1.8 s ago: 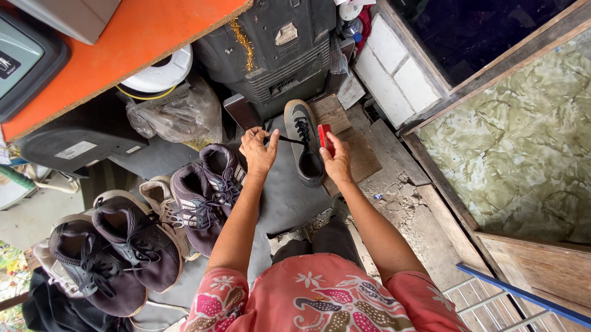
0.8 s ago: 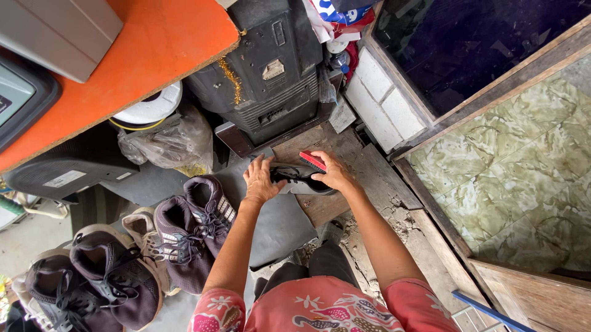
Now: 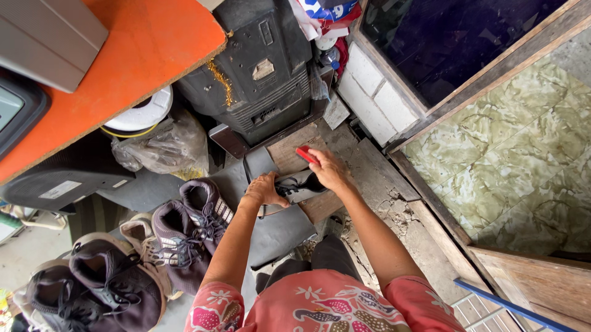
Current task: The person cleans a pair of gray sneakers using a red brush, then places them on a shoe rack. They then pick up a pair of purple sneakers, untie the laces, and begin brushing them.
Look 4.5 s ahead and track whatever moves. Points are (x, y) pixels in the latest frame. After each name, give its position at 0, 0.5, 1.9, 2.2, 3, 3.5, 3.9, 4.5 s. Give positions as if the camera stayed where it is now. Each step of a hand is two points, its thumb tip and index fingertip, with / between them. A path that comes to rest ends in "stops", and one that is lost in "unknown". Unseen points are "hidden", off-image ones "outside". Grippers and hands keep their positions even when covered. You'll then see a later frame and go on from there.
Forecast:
gray sneaker with black laces: (291, 187) (286, 184) (289, 170) (290, 175) (291, 170) (291, 167) (288, 172) (295, 170)
red shoe brush: (307, 157) (310, 152) (294, 162) (303, 147) (302, 140) (288, 164) (298, 147) (323, 139)
left hand: (288, 208)/(276, 176) (293, 197)/(270, 177) (291, 190)/(268, 168) (292, 192)/(268, 172) stops
right hand: (311, 165)/(311, 150) (312, 167)/(304, 155) (299, 172)/(294, 159) (307, 160)/(301, 146) (306, 153)/(299, 140) (298, 177)/(287, 164) (306, 157)/(298, 143) (324, 141)/(324, 130)

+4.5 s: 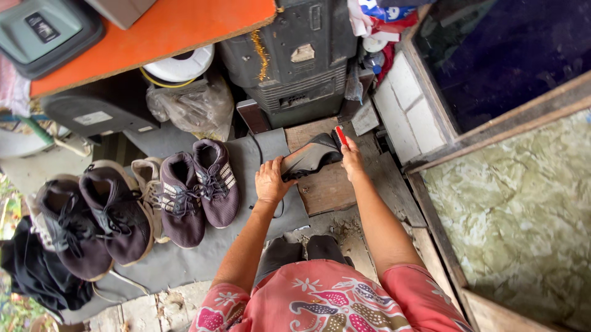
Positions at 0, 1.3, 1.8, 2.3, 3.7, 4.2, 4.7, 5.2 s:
gray sneaker with black laces: (304, 160) (293, 151) (301, 160) (302, 163) (299, 161) (297, 164) (294, 146) (288, 145)
red shoe brush: (341, 138) (307, 128) (311, 147) (333, 151) (344, 154) (330, 153) (317, 139) (311, 134)
left hand: (295, 183)/(280, 157) (276, 142)/(276, 128) (283, 168)/(277, 150) (286, 169)/(275, 157) (275, 154)/(271, 152) (298, 166)/(283, 157) (297, 165)/(288, 143) (280, 140)/(283, 136)
right hand: (341, 140)/(344, 130) (313, 150)/(309, 124) (316, 165)/(313, 140) (330, 168)/(332, 147) (336, 165)/(348, 150) (322, 165)/(335, 149) (309, 152)/(322, 134) (301, 150)/(312, 130)

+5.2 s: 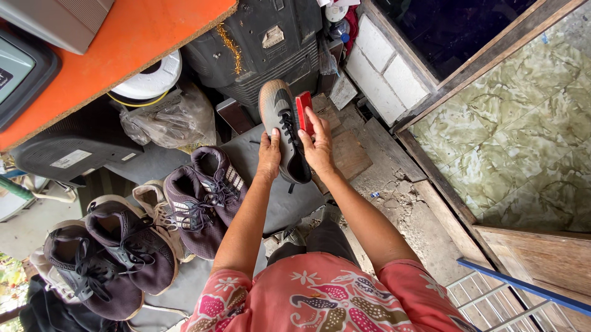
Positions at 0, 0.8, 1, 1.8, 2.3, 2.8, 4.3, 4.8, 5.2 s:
gray sneaker with black laces: (284, 131) (273, 136) (270, 137) (258, 136) (272, 156) (263, 170) stops
red shoe brush: (305, 113) (288, 125) (276, 130) (283, 150) (307, 119) (288, 117) (278, 147) (249, 153) (295, 140)
left hand: (275, 129)/(276, 125) (261, 133)/(262, 134) (258, 133)/(259, 133) (244, 134)/(242, 136) (261, 152)/(263, 158) (283, 167)/(283, 150) (239, 162)/(242, 166) (231, 163)/(237, 168) (226, 166)/(235, 172)
right hand: (299, 132)/(306, 109) (290, 140)/(290, 118) (285, 145)/(283, 125) (290, 153)/(285, 143) (319, 117)/(307, 117) (302, 114)/(292, 116) (285, 157)/(282, 141) (266, 163)/(262, 147) (300, 150)/(301, 133)

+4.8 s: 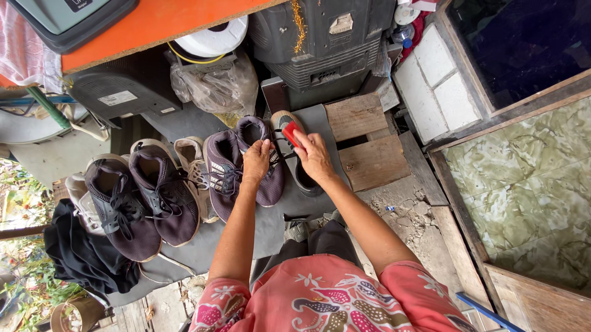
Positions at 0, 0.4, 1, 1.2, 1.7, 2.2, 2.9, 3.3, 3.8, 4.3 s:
red shoe brush: (294, 135) (337, 134) (348, 137) stops
left hand: (267, 141)/(270, 147) (261, 143)/(267, 150) (257, 123)/(266, 128) (261, 122)/(271, 122) (308, 157)/(305, 151) (289, 145)/(293, 149) (282, 147)/(286, 149) (275, 140)/(279, 143) (281, 151)/(283, 148) (286, 156)/(279, 147)
right hand: (300, 150)/(300, 133) (333, 146)/(339, 129) (295, 166)/(293, 153) (296, 155)/(299, 152) (342, 126)/(340, 128) (328, 143)/(329, 144) (313, 141)/(313, 143) (351, 134)/(345, 133) (289, 138)/(288, 136) (288, 138)/(287, 140)

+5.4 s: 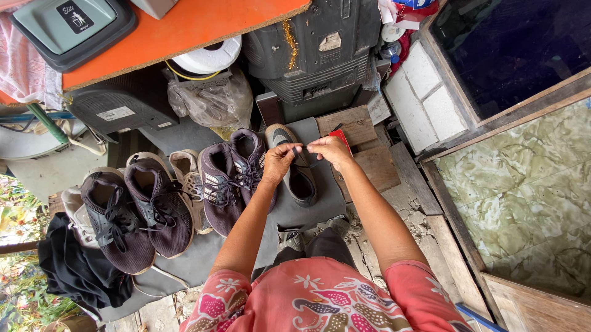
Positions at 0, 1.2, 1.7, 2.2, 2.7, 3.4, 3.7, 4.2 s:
gray sneaker with black laces: (292, 165) (294, 161) (309, 150) stops
left hand: (299, 149)/(301, 146) (296, 176)/(286, 159) (305, 159)/(300, 152) (296, 155)/(294, 153) (286, 145)/(291, 153) (303, 154)/(300, 142) (297, 145)/(293, 141) (300, 143)/(294, 130)
right hand: (309, 146)/(309, 146) (303, 173)/(306, 152) (317, 164)/(321, 151) (330, 155)/(332, 154) (335, 139)/(330, 141) (322, 139)/(321, 129) (319, 137)/(318, 132) (316, 140)/(312, 135)

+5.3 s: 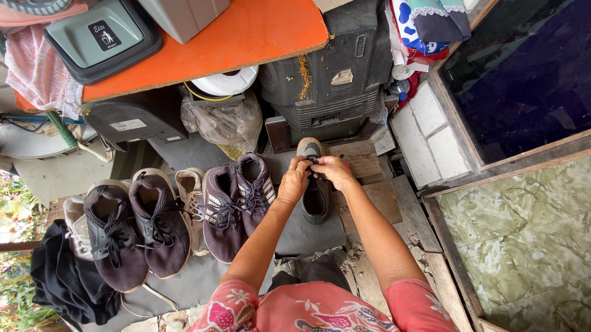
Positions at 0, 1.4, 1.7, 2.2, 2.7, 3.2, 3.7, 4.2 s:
gray sneaker with black laces: (312, 180) (313, 179) (315, 179) (314, 176) (312, 177) (299, 175) (302, 178) (311, 170)
left hand: (307, 173)/(310, 159) (309, 168)/(309, 166) (298, 168)/(299, 167) (287, 170)/(290, 173) (298, 174)/(297, 176) (292, 179)/(276, 176) (293, 184)/(286, 185) (302, 182)/(299, 179)
right hand: (312, 166)/(311, 165) (322, 164)/(322, 168) (331, 166)/(330, 170) (341, 174)/(339, 179) (321, 178)/(329, 170) (308, 184)/(315, 170) (308, 185)/(313, 179) (311, 189)/(323, 176)

